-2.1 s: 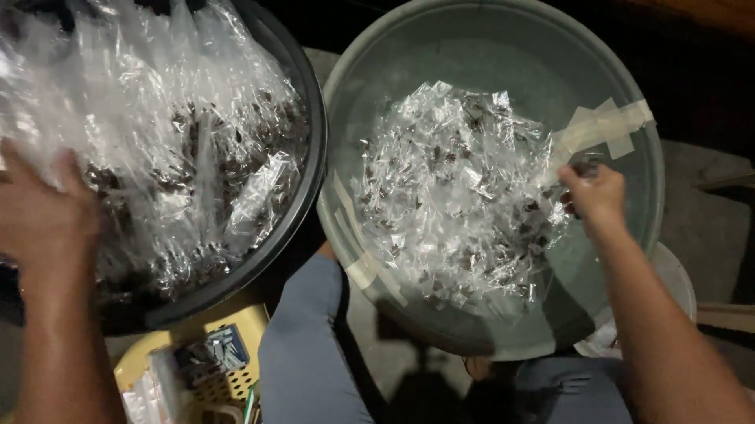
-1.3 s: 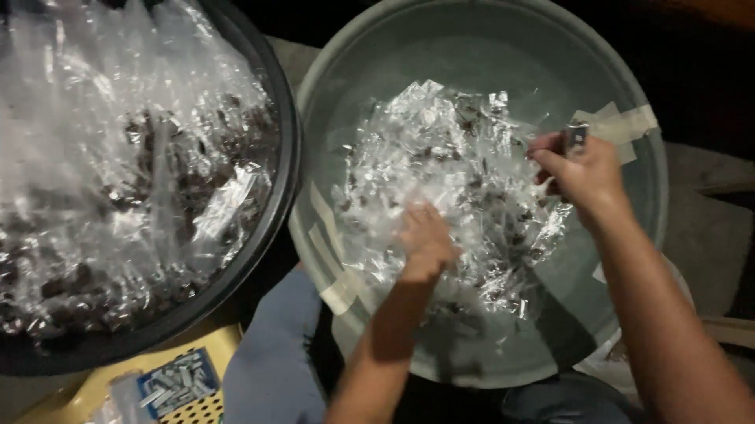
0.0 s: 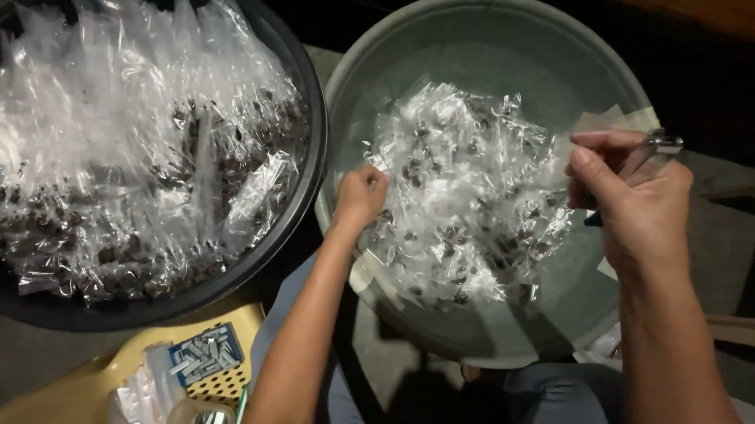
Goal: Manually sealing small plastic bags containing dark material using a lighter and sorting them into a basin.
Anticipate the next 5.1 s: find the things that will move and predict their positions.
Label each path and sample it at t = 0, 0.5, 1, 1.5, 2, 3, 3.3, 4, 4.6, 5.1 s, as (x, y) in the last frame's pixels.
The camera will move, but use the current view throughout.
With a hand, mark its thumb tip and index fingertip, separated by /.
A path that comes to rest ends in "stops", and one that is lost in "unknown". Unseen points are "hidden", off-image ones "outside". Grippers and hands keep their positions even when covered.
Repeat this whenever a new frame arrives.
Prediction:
small metal stapler with blue end: (639, 165) (639, 165) (620, 162) (566, 176) (557, 177) (614, 162) (566, 179) (565, 177) (573, 177) (588, 175)
bunch of small clear bags with dark filling: (537, 183) (538, 180) (521, 177) (472, 207) (479, 213) (519, 193) (489, 187) (479, 204) (480, 215) (497, 214)
left hand: (382, 183)/(383, 183) (394, 141)/(388, 122) (422, 152)/(421, 151) (453, 159)/(458, 154) (492, 221)/(500, 216) (440, 149)/(438, 147) (480, 174)/(468, 142) (463, 168)/(472, 154) (455, 175)/(469, 147) (474, 214)/(498, 176)
right hand: (580, 159)/(582, 149) (581, 160)/(584, 151) (562, 157)/(565, 148) (513, 174)/(507, 165) (506, 173)/(511, 165) (559, 163)/(564, 155) (523, 185)/(514, 154) (523, 163)/(518, 158) (522, 186)/(524, 179) (534, 186)/(523, 158)

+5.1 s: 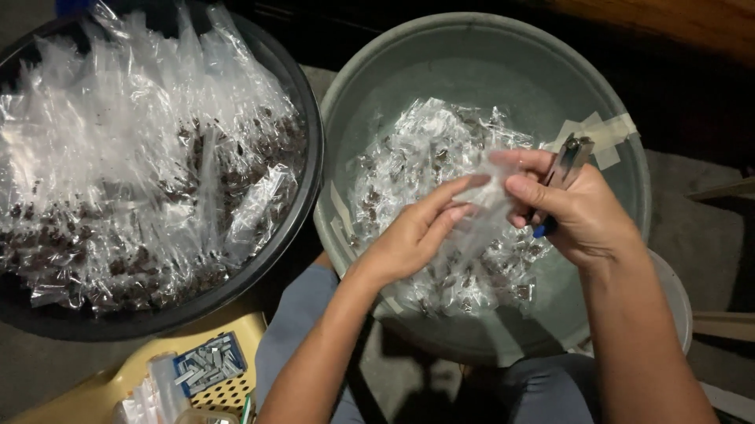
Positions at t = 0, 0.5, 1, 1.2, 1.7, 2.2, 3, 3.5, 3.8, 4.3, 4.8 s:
small metal stapler with blue end: (563, 174) (555, 167) (514, 165) (528, 155) (580, 155) (555, 157) (565, 159) (549, 168) (516, 168) (528, 166) (505, 176)
bunch of small clear bags with dark filling: (481, 214) (479, 206) (467, 219) (473, 232) (74, 117) (94, 151) hidden hidden hidden hidden hidden
bunch of small clear bags with dark filling: hidden hidden hidden hidden hidden hidden (408, 151) (474, 195) (462, 199) (458, 206) (456, 216)
left hand: (460, 215)/(481, 179) (471, 212)/(483, 240) (468, 223)/(469, 247) (470, 254)/(466, 275) (78, 118)/(67, 103) (137, 165)/(92, 141) (413, 155)/(400, 144) (436, 167)/(438, 169) (460, 181)/(463, 187) (425, 155)/(439, 166) (442, 156)/(486, 167)
right hand: (513, 186)/(503, 161) (504, 164)/(509, 159) (505, 132)/(473, 175) (509, 126)/(502, 172) (574, 123)/(558, 147) (539, 130)/(531, 151) (540, 139)/(528, 153) (511, 159)/(508, 164) (480, 159)/(483, 159) (482, 168)/(484, 158) (460, 184)/(461, 171)

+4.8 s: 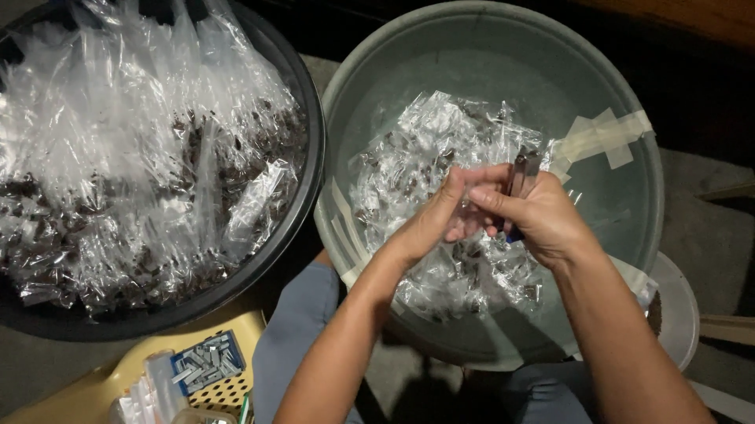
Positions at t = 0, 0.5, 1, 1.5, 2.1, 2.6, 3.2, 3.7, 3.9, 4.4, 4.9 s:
small metal stapler with blue end: (521, 183) (602, 155) (664, 163) (592, 167) (513, 192) (492, 192) (545, 183) (543, 192) (582, 180) (623, 185) (591, 176)
bunch of small clear bags with dark filling: (467, 224) (503, 177) (548, 181) (497, 209) (445, 233) (433, 228) (456, 228) (467, 239) (498, 239) (508, 180) (489, 197)
left hand: (456, 161)/(500, 171) (444, 211)/(439, 185) (448, 207)/(446, 195) (441, 170)/(441, 157) (442, 192)/(431, 168) (416, 147)/(411, 136) (433, 164)/(467, 178) (471, 219)/(478, 234) (486, 244)/(504, 252) (380, 167)/(360, 165) (393, 153)/(392, 153)
right hand: (472, 190)/(472, 175) (541, 155)/(554, 148) (599, 144)/(612, 140) (537, 176)/(538, 164) (467, 218)/(475, 210) (453, 229)/(453, 180) (486, 193)/(489, 179) (491, 210)/(488, 202) (522, 195)/(525, 185) (556, 181)/(562, 181) (535, 179)/(540, 180)

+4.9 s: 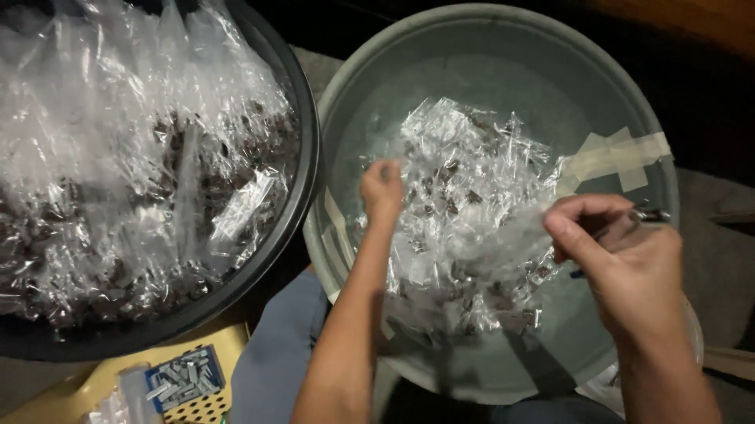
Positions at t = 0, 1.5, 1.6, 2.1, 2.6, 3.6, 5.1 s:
small metal stapler with blue end: (623, 231) (561, 235) (562, 235) (572, 224) (596, 231) (578, 229) (612, 199)
bunch of small clear bags with dark filling: (501, 241) (480, 263) (479, 263) (480, 253) (483, 263) (493, 263) (493, 281)
left hand: (394, 168)/(393, 167) (462, 242)/(473, 221) (464, 241)/(471, 222) (463, 246)/(463, 239) (445, 227)/(445, 205) (494, 265)/(500, 290) (430, 331)/(433, 332)
right hand: (555, 227)/(562, 228) (513, 235)/(497, 202) (512, 237)/(495, 206) (513, 224)/(516, 201) (517, 225)/(534, 216) (512, 229)/(525, 226) (629, 152)/(596, 198)

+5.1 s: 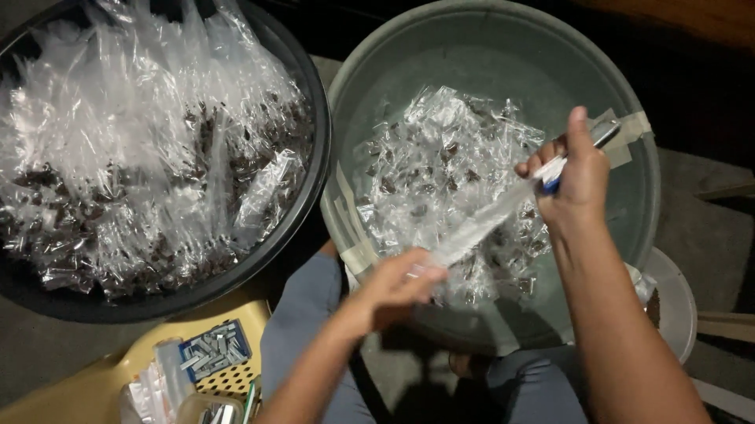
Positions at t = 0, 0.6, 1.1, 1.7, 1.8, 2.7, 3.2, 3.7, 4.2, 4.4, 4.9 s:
small metal stapler with blue end: (583, 151) (451, 212) (474, 178) (607, 176) (590, 175) (552, 175) (559, 174) (533, 183) (598, 171) (620, 172) (614, 167)
bunch of small clear bags with dark filling: (481, 226) (92, 149) hidden hidden hidden hidden hidden hidden hidden hidden hidden
bunch of small clear bags with dark filling: hidden hidden (469, 215) (514, 182) (507, 188) (472, 197) (481, 200) (472, 221) (504, 219) (513, 192) (517, 183)
left hand: (427, 268)/(431, 273) (112, 181)/(94, 166) (388, 249)/(382, 240) (418, 230)/(407, 220) (425, 213)/(414, 204) (427, 165)/(442, 169) (467, 201)/(475, 210) (459, 195)/(474, 217) (459, 280)/(462, 287) (416, 222)/(418, 214) (436, 173)/(434, 146)
right hand: (594, 107)/(569, 152) (443, 222)/(452, 219) (462, 188)/(466, 186) (552, 173)/(552, 160) (538, 178)/(543, 162) (516, 164)/(528, 167) (517, 158)/(519, 142) (482, 192)/(489, 181) (544, 173)/(552, 170) (558, 176)/(571, 165) (558, 167)/(566, 160)

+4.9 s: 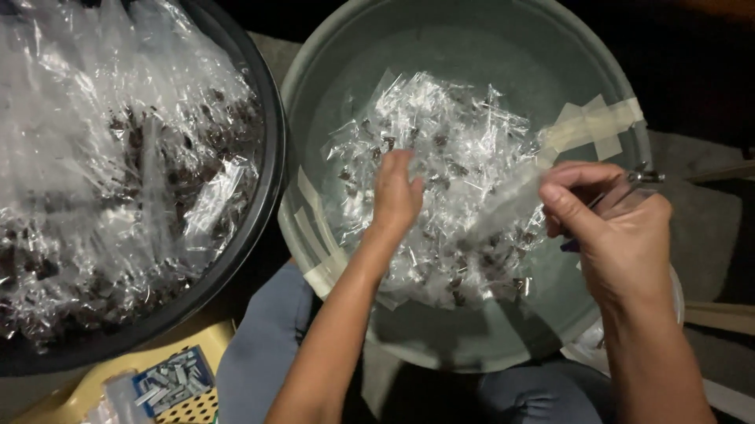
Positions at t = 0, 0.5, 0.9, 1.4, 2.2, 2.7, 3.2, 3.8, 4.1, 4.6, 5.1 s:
small metal stapler with blue end: (616, 198) (590, 195) (563, 205) (562, 214) (604, 206) (633, 206) (603, 208) (540, 217) (541, 216) (636, 211) (580, 200)
bunch of small clear bags with dark filling: (503, 212) (491, 209) (465, 224) (471, 231) (506, 252) (511, 206) (497, 220) (471, 262) (471, 270) (495, 200) (481, 215)
left hand: (415, 182)/(412, 153) (431, 169)/(432, 159) (425, 178)/(436, 138) (459, 226)/(466, 216) (480, 299)/(487, 297) (361, 178)/(361, 176) (393, 149)/(398, 135) (442, 263)/(481, 224) (453, 273)/(474, 241) (374, 189)/(365, 176) (397, 177)/(397, 165)
right hand: (549, 195)/(559, 185) (530, 193)/(533, 186) (508, 201)/(509, 191) (508, 219)/(494, 184) (542, 205)/(548, 194) (562, 200)/(572, 187) (518, 209)/(520, 175) (491, 234)/(476, 205) (485, 234)/(486, 226) (557, 206)/(570, 192) (520, 198)/(527, 187)

